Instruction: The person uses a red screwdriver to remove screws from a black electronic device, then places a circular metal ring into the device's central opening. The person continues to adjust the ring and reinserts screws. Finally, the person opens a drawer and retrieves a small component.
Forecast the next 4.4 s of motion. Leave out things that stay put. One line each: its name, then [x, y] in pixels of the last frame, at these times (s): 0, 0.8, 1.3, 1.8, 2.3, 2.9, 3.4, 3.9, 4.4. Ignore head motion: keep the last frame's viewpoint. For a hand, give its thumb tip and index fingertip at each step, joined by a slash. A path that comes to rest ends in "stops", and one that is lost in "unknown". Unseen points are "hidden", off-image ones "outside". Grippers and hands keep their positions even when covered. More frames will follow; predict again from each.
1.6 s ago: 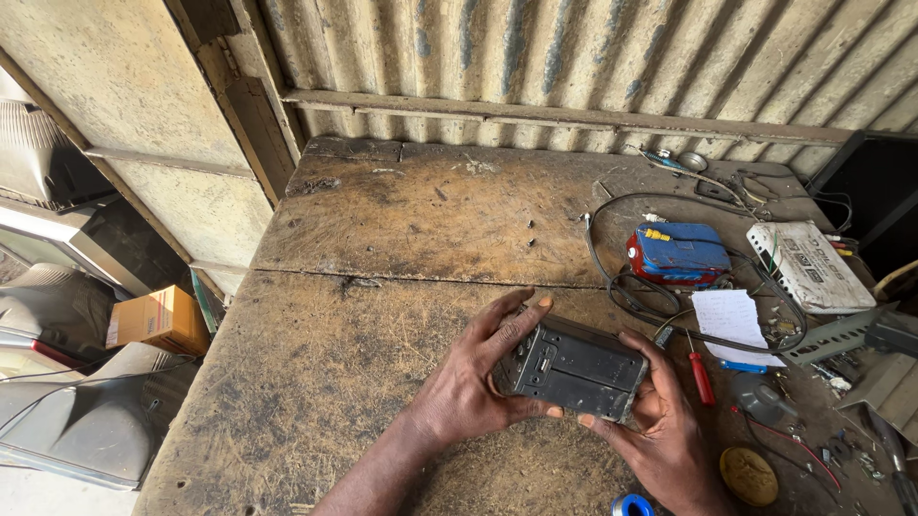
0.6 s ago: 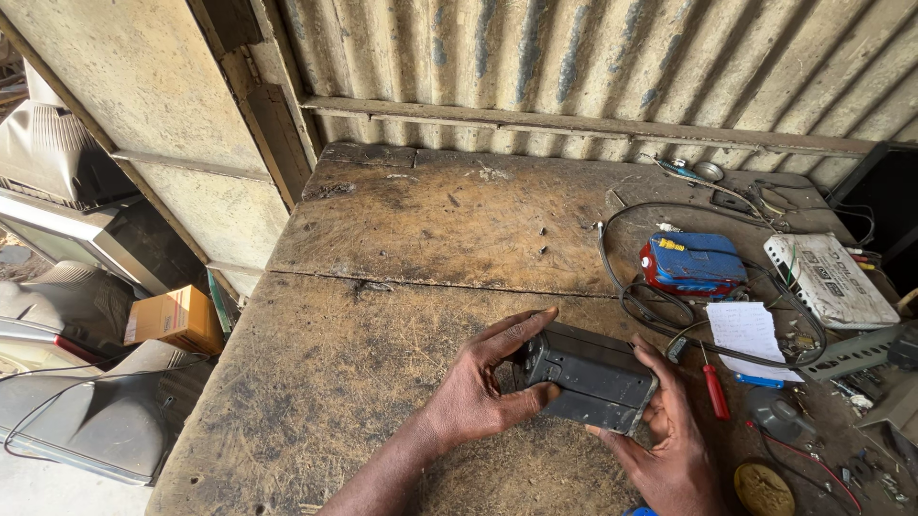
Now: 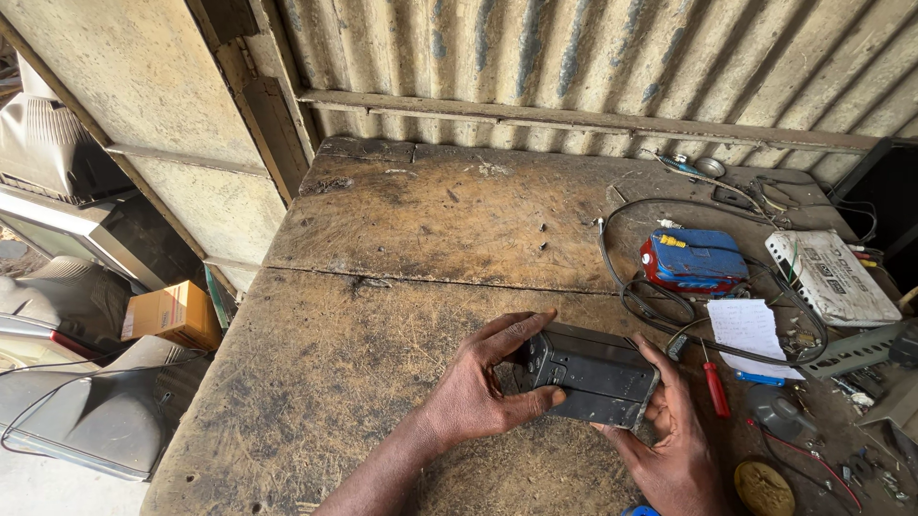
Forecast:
black box-shaped electronic device: [591, 378] [589, 378] [587, 379] [594, 394] [590, 394] [575, 378] [568, 381] [573, 365] [569, 375]
left hand: [565, 406]/[552, 312] [568, 419]/[545, 309] [564, 423]/[546, 309] [557, 410]/[569, 346] [550, 382]/[565, 348] [537, 367]/[517, 315] [543, 368]/[527, 322] [556, 415]/[532, 302] [546, 420]/[527, 312]
right hand: [600, 418]/[643, 332] [599, 419]/[642, 337] [604, 420]/[645, 341] [608, 422]/[647, 338] [607, 422]/[643, 346] [583, 425]/[628, 346] [580, 427]/[627, 348] [594, 413]/[644, 341] [626, 396]/[660, 335]

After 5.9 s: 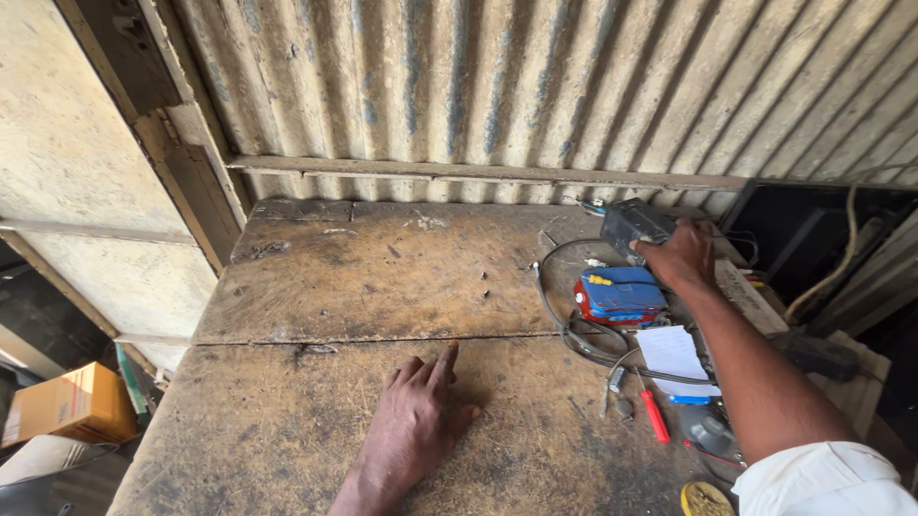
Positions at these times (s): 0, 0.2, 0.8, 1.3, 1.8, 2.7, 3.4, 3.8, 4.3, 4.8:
black box-shaped electronic device: [637, 231] [633, 231] [706, 271] stops
left hand: [474, 415]/[450, 341] [468, 413]/[445, 343] [458, 361]/[425, 310] outside outside outside outside outside outside outside
right hand: [632, 246]/[677, 224] [628, 248]/[672, 217] outside outside outside outside outside outside outside outside

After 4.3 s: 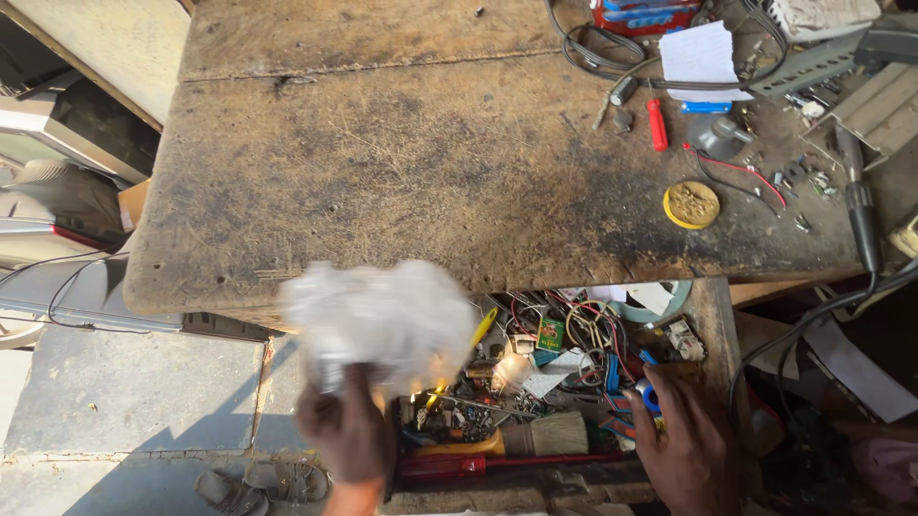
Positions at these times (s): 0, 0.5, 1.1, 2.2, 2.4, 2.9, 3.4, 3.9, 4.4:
blue solder wire spool: [648, 396] [669, 392] [744, 394] [649, 312] [641, 333] stops
clear plastic bag: [380, 322] [506, 410] [465, 346] [465, 366] [464, 363] [462, 362] [465, 368] [445, 401] [445, 401]
small black component with wire lead: hidden hidden hidden hidden hidden hidden [669, 375] [491, 374] [474, 357]
left hand: [359, 369]/[343, 334] [475, 435]/[474, 403] [461, 396]/[443, 335] [478, 420]/[451, 358] [477, 406]/[454, 357] [477, 392]/[453, 355] [512, 461]/[454, 385] [518, 387]/[506, 336] [470, 367]/[477, 338]
right hand: [633, 395]/[652, 366] [648, 389]/[677, 365] [736, 398]/[762, 372] [647, 352]/[659, 320] [610, 355]/[622, 330] [646, 341]/[651, 339] [717, 352]/[706, 348] [619, 355]/[611, 319] [605, 429]/[608, 399]

